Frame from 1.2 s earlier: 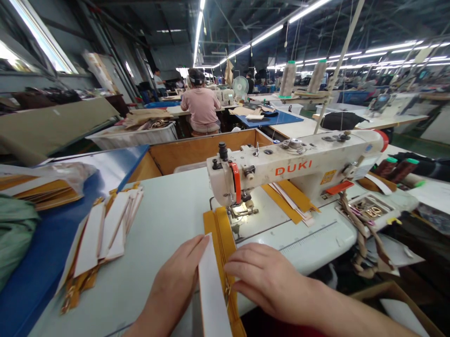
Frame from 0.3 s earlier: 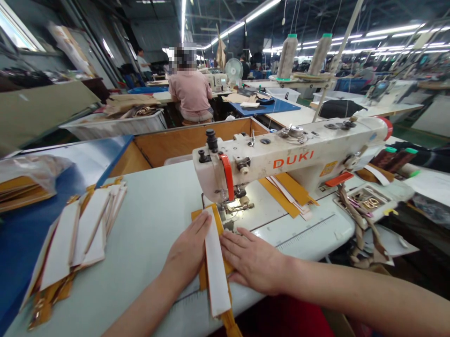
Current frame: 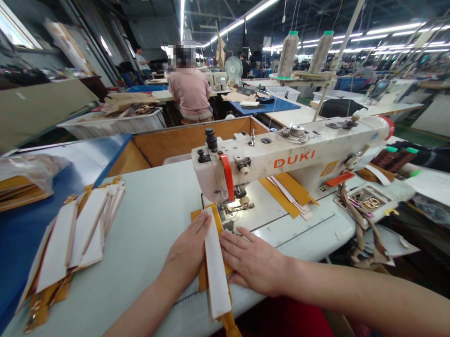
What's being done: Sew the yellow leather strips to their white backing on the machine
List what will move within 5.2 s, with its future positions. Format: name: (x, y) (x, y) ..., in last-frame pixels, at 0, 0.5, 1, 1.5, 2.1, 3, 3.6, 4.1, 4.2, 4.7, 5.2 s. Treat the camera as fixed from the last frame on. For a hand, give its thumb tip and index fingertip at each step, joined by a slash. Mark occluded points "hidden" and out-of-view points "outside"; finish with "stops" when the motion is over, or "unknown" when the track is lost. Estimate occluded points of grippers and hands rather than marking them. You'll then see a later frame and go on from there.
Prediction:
yellow zipper with leather strips: (207, 268) (205, 268) (207, 287) (213, 297) (212, 290) (213, 288) (213, 285) stops
white-backed leather strip: (216, 263) (216, 262) (218, 285) (226, 286) (225, 277) (224, 271) (223, 268) stops
left hand: (201, 238)/(211, 219) (202, 237)/(213, 220) (205, 253)/(218, 232) (211, 252)/(224, 230) stops
right hand: (225, 283)/(216, 250) (227, 269)/(216, 254) (223, 275)/(216, 257) (231, 309)/(221, 274) (228, 323)/(221, 274) (228, 302)/(222, 274) (226, 300)/(221, 275) stops

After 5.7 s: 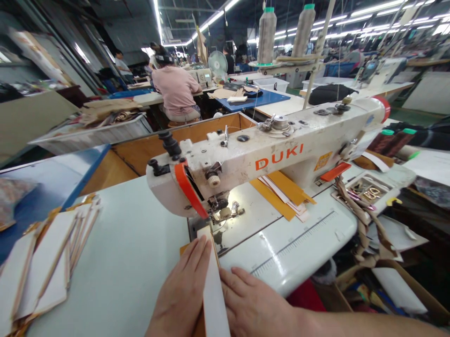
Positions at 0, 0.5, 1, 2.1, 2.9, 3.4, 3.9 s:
yellow zipper with leather strips: (200, 316) (203, 324) (203, 324) (210, 293) stops
white-backed leather strip: (214, 292) (217, 305) (217, 306) (221, 279) stops
left hand: (198, 270)/(211, 245) (197, 268)/(213, 245) (198, 266)/(214, 245) (211, 240)/(218, 229) stops
right hand: (219, 334)/(212, 298) (220, 285)/(217, 277) (213, 275)/(221, 275) (217, 253)/(225, 254) (216, 252)/(224, 251) stops

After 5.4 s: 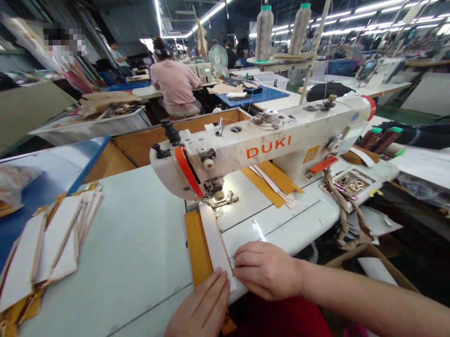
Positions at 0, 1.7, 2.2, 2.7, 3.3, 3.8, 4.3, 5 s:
yellow zipper with leather strips: (202, 251) (201, 252) (201, 249) (200, 249) (200, 250) (199, 248) (195, 229) (199, 225)
white-backed leather strip: (216, 245) (215, 245) (214, 243) (214, 242) (215, 243) (214, 242) (211, 227) (207, 210)
right hand: (241, 284)/(236, 281) (243, 280)/(233, 279) (238, 282)/(241, 282) (241, 282)/(237, 281) (240, 286)/(233, 282) (239, 285)/(236, 282) (230, 260)/(229, 258) (215, 219)/(218, 219)

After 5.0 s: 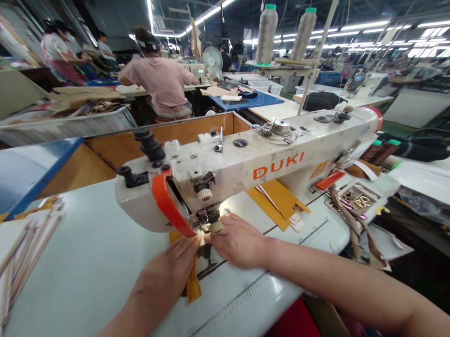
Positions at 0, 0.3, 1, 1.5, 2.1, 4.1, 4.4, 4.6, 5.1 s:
yellow zipper with leather strips: (188, 257) (190, 256) outside outside outside outside stops
white-backed leather strip: (200, 236) (199, 232) (134, 311) hidden outside outside stops
white-backed leather strip: hidden hidden hidden hidden hidden (264, 192) (263, 193) (264, 192) (244, 242)
left hand: (184, 259)/(202, 244) (186, 248)/(201, 239) (147, 314)/(182, 278) (133, 324)/(137, 318) (152, 247)/(147, 237) unknown
right hand: (209, 247)/(213, 245) (210, 245)/(216, 247) (214, 305)/(207, 305) (226, 328)/(210, 332) outside (251, 208)/(255, 199) (251, 211)/(253, 200) (249, 207)/(252, 197) unknown

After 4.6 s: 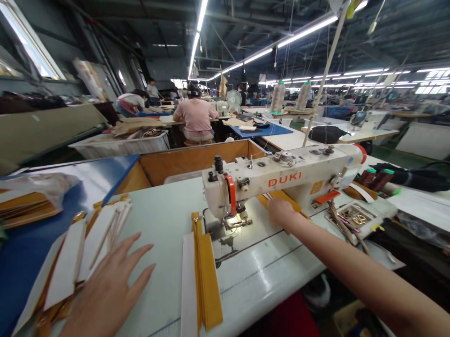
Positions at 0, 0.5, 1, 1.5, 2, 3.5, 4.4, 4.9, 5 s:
yellow zipper with leather strips: (204, 279) (204, 279) (204, 279) (199, 283) (196, 285) (216, 281) (216, 283) (219, 283) (220, 282)
white-backed leather strip: (188, 286) (188, 286) (188, 286) (189, 301) (188, 303) (209, 285) (209, 292) (210, 286) (210, 285)
white-backed leather strip: (274, 202) (259, 234) (226, 304) (207, 298) (203, 299) (225, 292) (225, 290) (225, 286) (225, 284)
left hand: (146, 263)/(151, 248) (178, 278)/(183, 257) (213, 275)/(224, 259) (196, 264)/(205, 254) (194, 269)/(205, 249) (211, 274)/(224, 250) (210, 270)/(225, 252) (217, 277)/(224, 253) (215, 279)/(224, 253)

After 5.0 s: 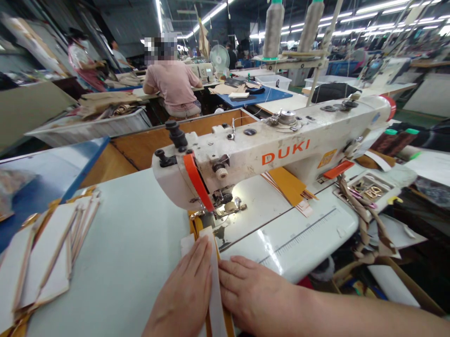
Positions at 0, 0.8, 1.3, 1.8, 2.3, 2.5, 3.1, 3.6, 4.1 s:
yellow zipper with leather strips: (207, 286) (207, 286) (206, 292) (207, 287) (214, 271) (214, 269) (216, 273) (211, 259) (212, 259)
white-backed leather strip: (193, 295) (193, 295) (193, 302) (195, 296) (202, 277) (202, 275) (206, 282) (201, 266) (203, 265)
white-backed leather strip: (215, 286) (215, 286) (218, 293) (219, 289) (223, 272) (223, 270) (225, 273) (223, 262) (224, 261)
left hand: (204, 279)/(213, 247) (200, 278)/(212, 245) (204, 274)/(213, 246) (206, 268)/(215, 246) (210, 246)/(218, 226) (210, 242)/(218, 224) (213, 246)/(218, 225) (227, 336)/(241, 316) outside/(244, 318)
right hand: (225, 319)/(217, 294) (224, 317)/(217, 293) (218, 275)/(219, 274) (216, 271)/(225, 273) (219, 249)/(227, 251) (219, 246)/(226, 248) (221, 248)/(223, 247) (250, 296)/(242, 293) (255, 310)/(246, 305)

